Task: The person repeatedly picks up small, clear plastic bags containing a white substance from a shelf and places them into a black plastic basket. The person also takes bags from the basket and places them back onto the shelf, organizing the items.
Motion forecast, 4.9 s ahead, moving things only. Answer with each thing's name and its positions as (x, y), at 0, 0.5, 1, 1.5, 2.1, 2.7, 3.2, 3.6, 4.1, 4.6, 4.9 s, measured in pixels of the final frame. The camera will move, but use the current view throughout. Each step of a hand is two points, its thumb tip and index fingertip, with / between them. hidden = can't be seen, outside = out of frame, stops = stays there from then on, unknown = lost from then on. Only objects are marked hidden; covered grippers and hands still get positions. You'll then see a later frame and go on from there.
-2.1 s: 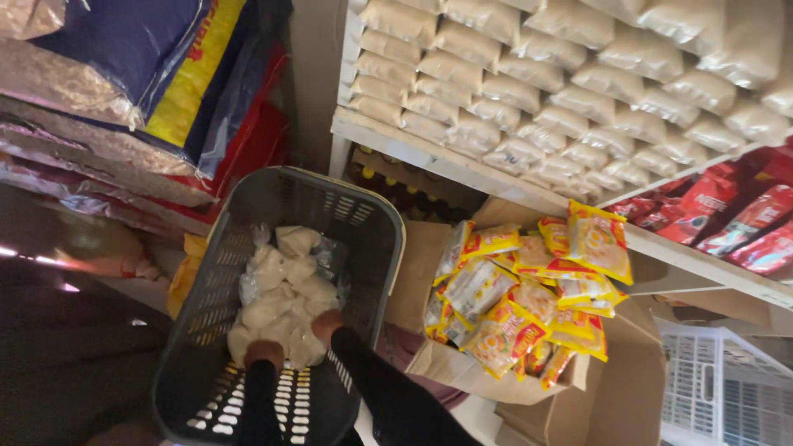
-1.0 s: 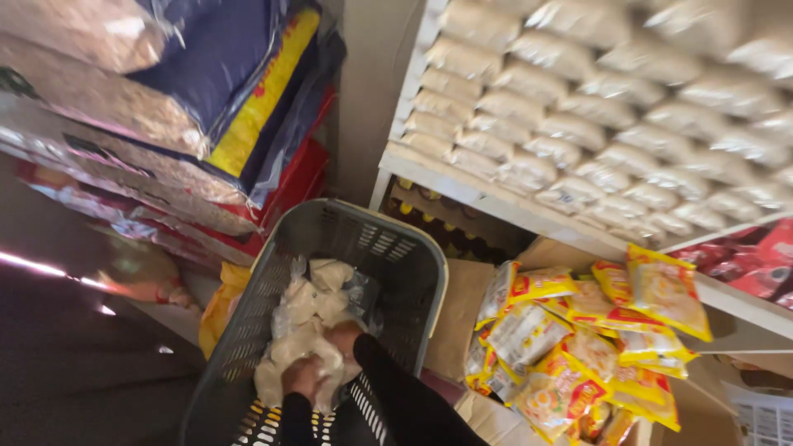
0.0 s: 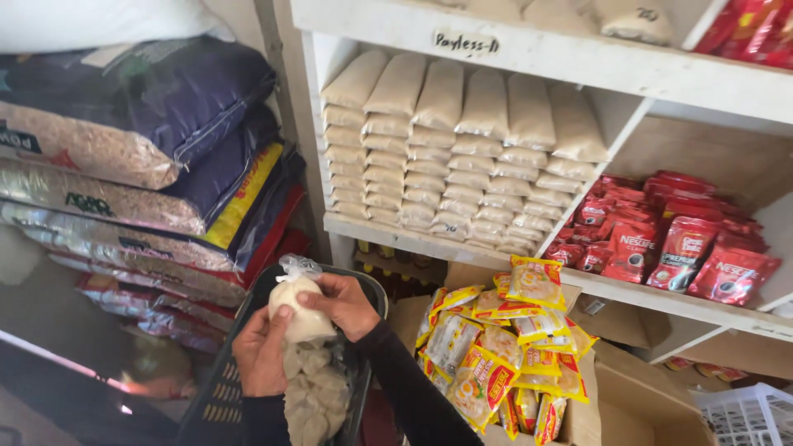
clear bag of white granules: (301, 310) (318, 312) (308, 281) (336, 263) (375, 246) (403, 238) (445, 155) (465, 106) outside (509, 2) (508, 14)
left hand: (283, 310)/(286, 302) (300, 283)/(300, 278) (304, 275)/(306, 267) (334, 280)/(331, 256) (364, 223)/(364, 213) (395, 197)/(397, 188) (438, 174)/(433, 186) (458, 98)/(462, 98) outside outside outside
right hand: (301, 298)/(296, 290) (318, 294)/(313, 279) (324, 287)/(318, 274) (350, 270)/(344, 256) (383, 238)/(392, 217) (410, 214)/(402, 186) (466, 139)/(461, 133) (490, 90)/(477, 94) outside outside/(533, 13) outside/(531, 13)

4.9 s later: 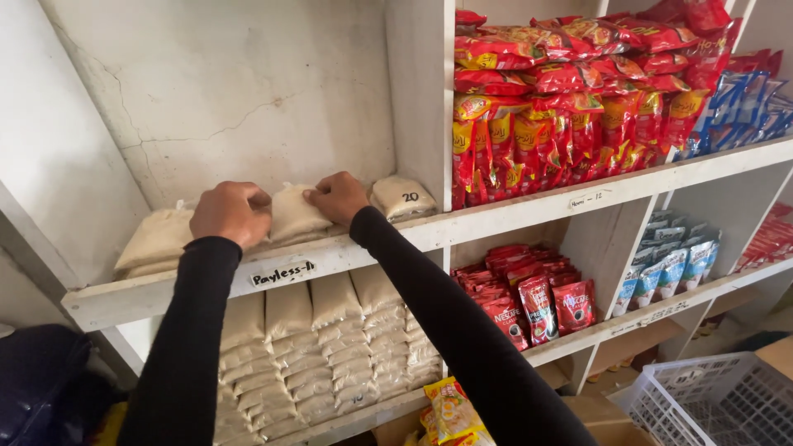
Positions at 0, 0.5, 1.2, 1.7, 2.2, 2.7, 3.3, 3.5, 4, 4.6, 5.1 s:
left hand: (261, 212)/(264, 202) (268, 234)/(264, 231) (292, 182)/(293, 183) (275, 242)/(270, 220) (278, 229)/(269, 227) (280, 223)/(284, 206) (277, 216)/(268, 204) (261, 204)/(261, 207) (280, 219)/(273, 229) outside outside
right hand: (305, 193)/(317, 198) (302, 197)/(314, 192) (305, 224)/(298, 208) (319, 226)/(309, 205) (308, 222)/(301, 195) (310, 206)/(298, 194) (306, 212)/(298, 187) (303, 213)/(296, 186) (295, 199)/(294, 179) (320, 223)/(315, 222) outside

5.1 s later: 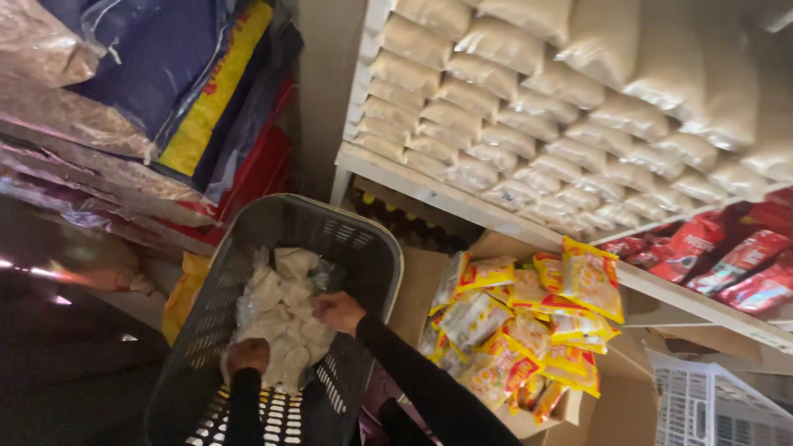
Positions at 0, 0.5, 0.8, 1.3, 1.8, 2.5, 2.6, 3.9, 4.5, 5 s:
clear bag of white granules marked 20: hidden hidden hidden (300, 271) (363, 299) (490, 359) (498, 385) (633, 345) (660, 351) (707, 423)
left hand: (263, 336)/(260, 341) (272, 309)/(271, 308) (287, 274)/(284, 250) (297, 271)/(285, 262) (326, 294)/(339, 277) (485, 375)/(480, 339) (495, 377)/(493, 328) (611, 341)/(590, 316) (634, 381)/(632, 334) (774, 402)/(745, 352)
right hand: (322, 314)/(312, 310) (318, 314)/(319, 312) (320, 301)/(320, 298) (325, 291)/(320, 294) (379, 292)/(360, 274) (513, 353)/(491, 333) (513, 357)/(491, 341) (660, 389)/(617, 346) (706, 378)/(672, 340) (740, 406)/(699, 375)

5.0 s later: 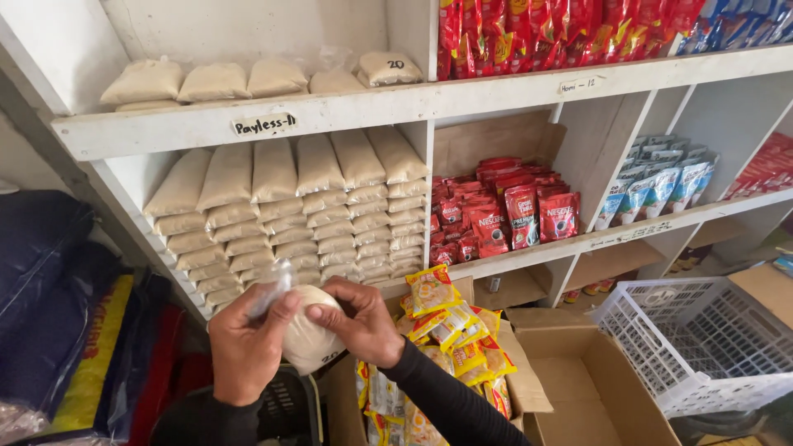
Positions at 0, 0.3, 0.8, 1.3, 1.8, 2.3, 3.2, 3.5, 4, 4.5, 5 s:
clear bag of white granules marked 20: (310, 328) (333, 314) (349, 224) (348, 62) (348, 41) (348, 49) (350, 39) (352, 37) (346, 52) (352, 43) (339, 29)
left hand: (294, 301)/(294, 289) (309, 274)/(310, 288) (327, 216)/(331, 206) (326, 56)/(324, 49) (328, 34)/(323, 31) (325, 55)/(318, 57) (320, 85)/(322, 91) (327, 13)/(319, 32) (342, 32)/(321, 62) (344, 43)/(336, 55) (343, 50)/(335, 53)
right hand: (312, 311)/(311, 310) (338, 287)/(333, 298) (363, 239)/(354, 233) (370, 89)/(368, 76) (363, 57)/(370, 46) (371, 57)/(367, 45) (369, 80)/(374, 77) (352, 31)/(359, 30) (367, 87)/(361, 52) (371, 77)/(359, 58) (353, 67)/(348, 48)

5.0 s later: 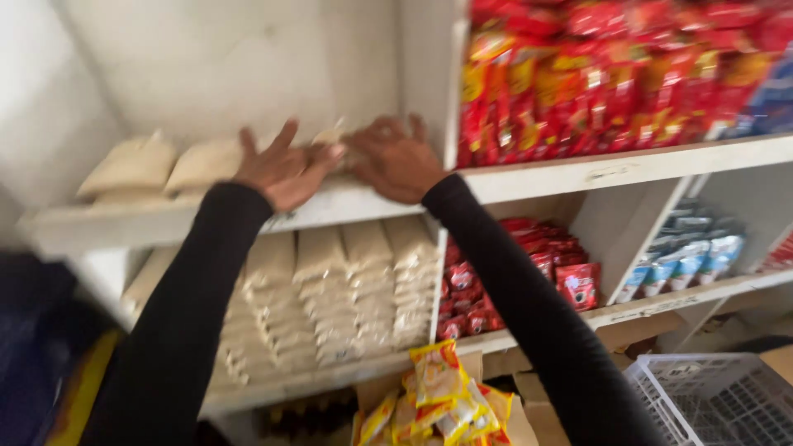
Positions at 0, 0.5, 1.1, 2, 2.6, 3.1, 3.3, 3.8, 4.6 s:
clear bag of white granules marked 20: (332, 146) hidden hidden hidden hidden hidden hidden (351, 145) (351, 145)
left hand: (339, 157)/(331, 149) outside/(178, 445) outside outside outside outside outside outside outside
right hand: (350, 170)/(346, 145) (298, 249)/(294, 231) outside outside outside outside outside outside outside

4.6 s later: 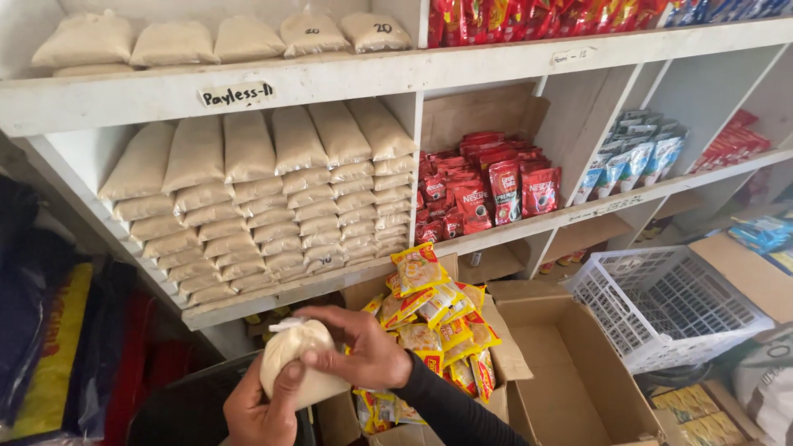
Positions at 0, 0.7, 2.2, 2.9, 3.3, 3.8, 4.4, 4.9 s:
clear bag of white granules: (304, 363) (327, 292) (366, 139) (392, 2) outside (386, 10) outside outside
left hand: (296, 363)/(295, 342) (314, 277)/(317, 277) (355, 101)/(352, 82) outside outside outside/(350, 3) outside (380, 23)/(386, 11)
right hand: (307, 358)/(296, 322) (344, 290)/(332, 279) (386, 142)/(372, 126) (425, 7)/(417, 4) outside (436, 29)/outside (429, 22)/(423, 8) (428, 15)/(435, 19)

